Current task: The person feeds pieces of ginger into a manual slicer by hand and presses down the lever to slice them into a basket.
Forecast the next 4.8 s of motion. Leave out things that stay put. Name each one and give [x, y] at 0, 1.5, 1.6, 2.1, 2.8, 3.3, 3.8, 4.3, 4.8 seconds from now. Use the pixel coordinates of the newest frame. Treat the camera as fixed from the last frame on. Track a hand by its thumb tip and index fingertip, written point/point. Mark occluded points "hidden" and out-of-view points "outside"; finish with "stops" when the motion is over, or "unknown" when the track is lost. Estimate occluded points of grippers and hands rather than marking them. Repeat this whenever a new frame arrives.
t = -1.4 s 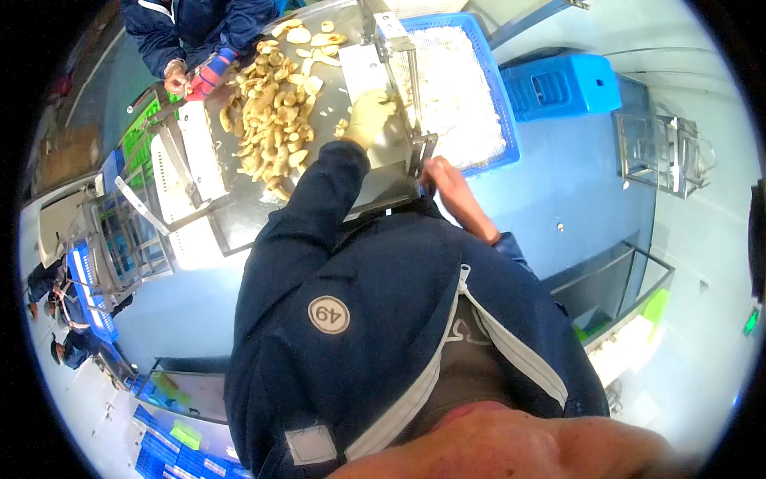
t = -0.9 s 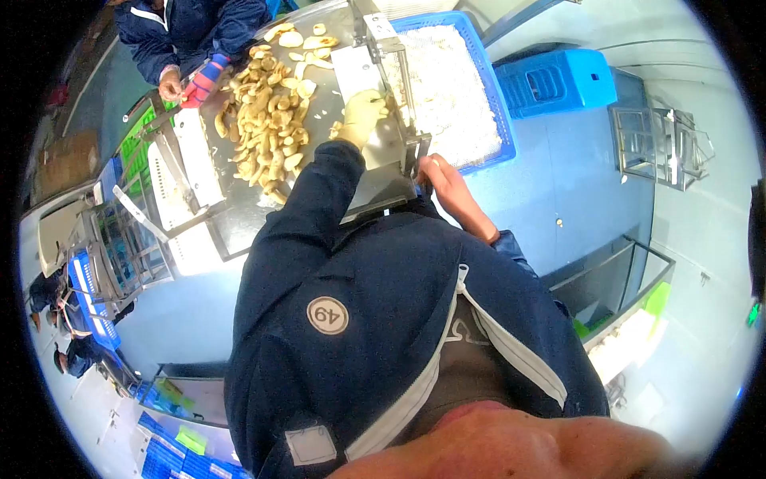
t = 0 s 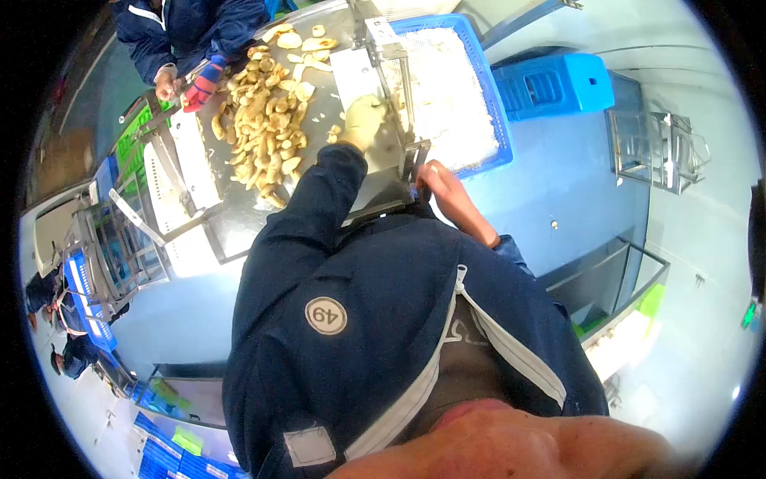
ginger piece: hidden [350, 88] hidden hidden hidden [378, 105] [379, 103] [386, 104] hidden
left hand: [383, 106]/[383, 110] [362, 90]/[357, 82] [382, 97]/[379, 90] [379, 102]/[380, 93] [383, 102]/[377, 103] [381, 106]/[382, 105] [383, 106]/[383, 107] [392, 107]/[389, 107] [291, 115]/[280, 118]

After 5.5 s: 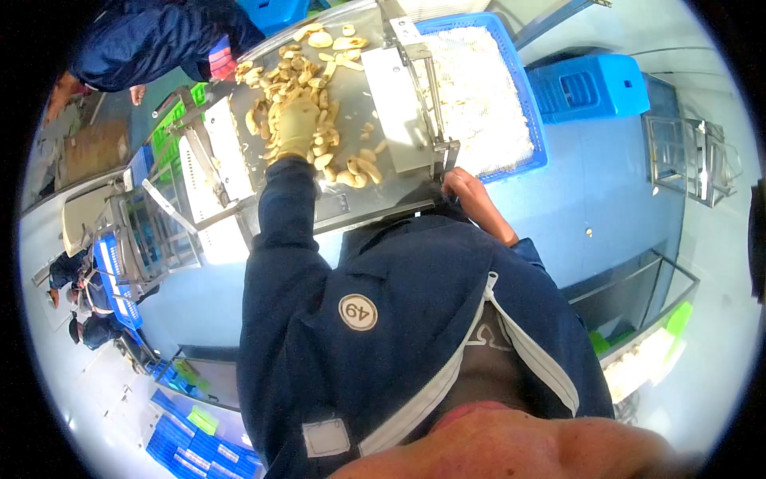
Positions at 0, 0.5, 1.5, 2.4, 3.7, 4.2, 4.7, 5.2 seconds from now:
ginger piece: [294, 102] [404, 98] [411, 107] [413, 105] hidden hidden hidden hidden
ginger piece: hidden hidden hidden hidden [323, 104] [411, 100] [410, 103] [410, 106]
left hand: [318, 106]/[313, 106] [410, 104]/[404, 93] [415, 109]/[414, 109] [417, 112]/[418, 113] [333, 113]/[329, 108] [419, 104]/[420, 99] [419, 111]/[416, 94] [418, 114]/[414, 96]

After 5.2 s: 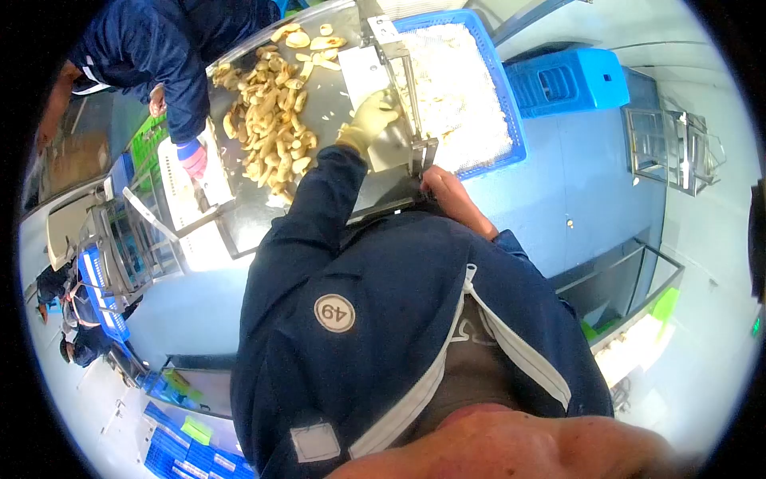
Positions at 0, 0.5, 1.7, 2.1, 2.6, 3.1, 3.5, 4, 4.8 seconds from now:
ginger piece: hidden hidden [317, 128] [373, 97] [384, 106] [383, 107] [385, 105] stops
left hand: [396, 112]/[392, 94] [396, 112]/[393, 93] [327, 140]/[325, 125] [381, 97]/[377, 89] [393, 104]/[389, 96] [392, 106]/[390, 101] [393, 108]/[392, 98] [397, 104]/[396, 99] [396, 110]/[395, 108]

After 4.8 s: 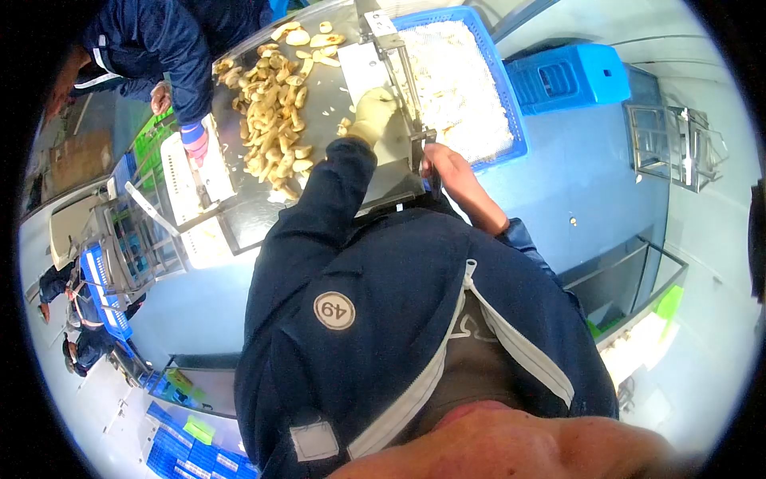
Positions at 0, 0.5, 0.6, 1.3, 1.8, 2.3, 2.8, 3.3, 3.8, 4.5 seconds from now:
ginger piece: hidden hidden hidden [360, 107] [383, 98] stops
left hand: [396, 104]/[394, 103] [403, 95]/[399, 94] [403, 96]/[400, 91] [364, 120]/[365, 109] [373, 108]/[371, 95] [393, 97]/[391, 88] [393, 98]/[391, 90] stops
right hand: [429, 153]/[426, 172] [428, 171]/[424, 181] [427, 168]/[425, 182] [426, 167]/[424, 180] [425, 168]/[424, 181] [425, 167]/[424, 180] [426, 165]/[425, 178] [430, 151]/[426, 169] stops

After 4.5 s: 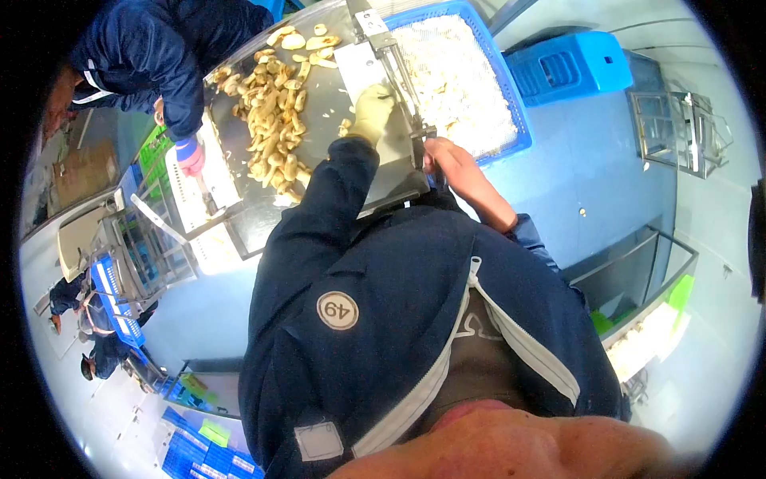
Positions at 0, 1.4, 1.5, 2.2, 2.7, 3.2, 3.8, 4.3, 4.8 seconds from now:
ginger piece: hidden hidden hidden hidden hidden hidden hidden [287, 125] [379, 98]
left hand: [393, 98]/[393, 93] [383, 102]/[381, 95] [394, 105]/[389, 87] [389, 97]/[389, 88] [391, 100]/[391, 89] [394, 103]/[394, 90] [395, 92]/[398, 88] [299, 129]/[298, 128] [388, 97]/[380, 93]
right hand: [430, 148]/[429, 166] [429, 164]/[429, 177] stops

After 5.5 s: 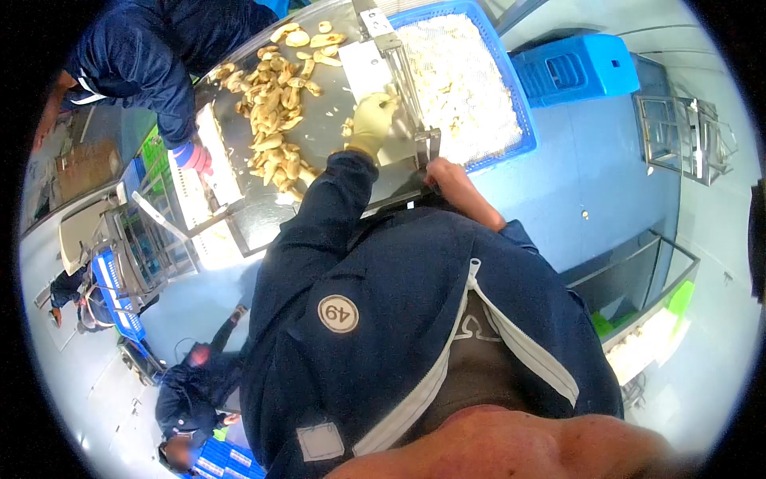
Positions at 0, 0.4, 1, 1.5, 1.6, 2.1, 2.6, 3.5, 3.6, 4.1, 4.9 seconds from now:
left hand: [397, 100]/[392, 99] [397, 100]/[392, 99] [400, 104]/[394, 100] [396, 103]/[397, 102] [398, 101]/[398, 100] [398, 101]/[393, 94] [342, 127]/[334, 119] [389, 85]/[388, 82] [391, 88]/[389, 84] [392, 90]/[391, 84] [393, 88]/[395, 87]

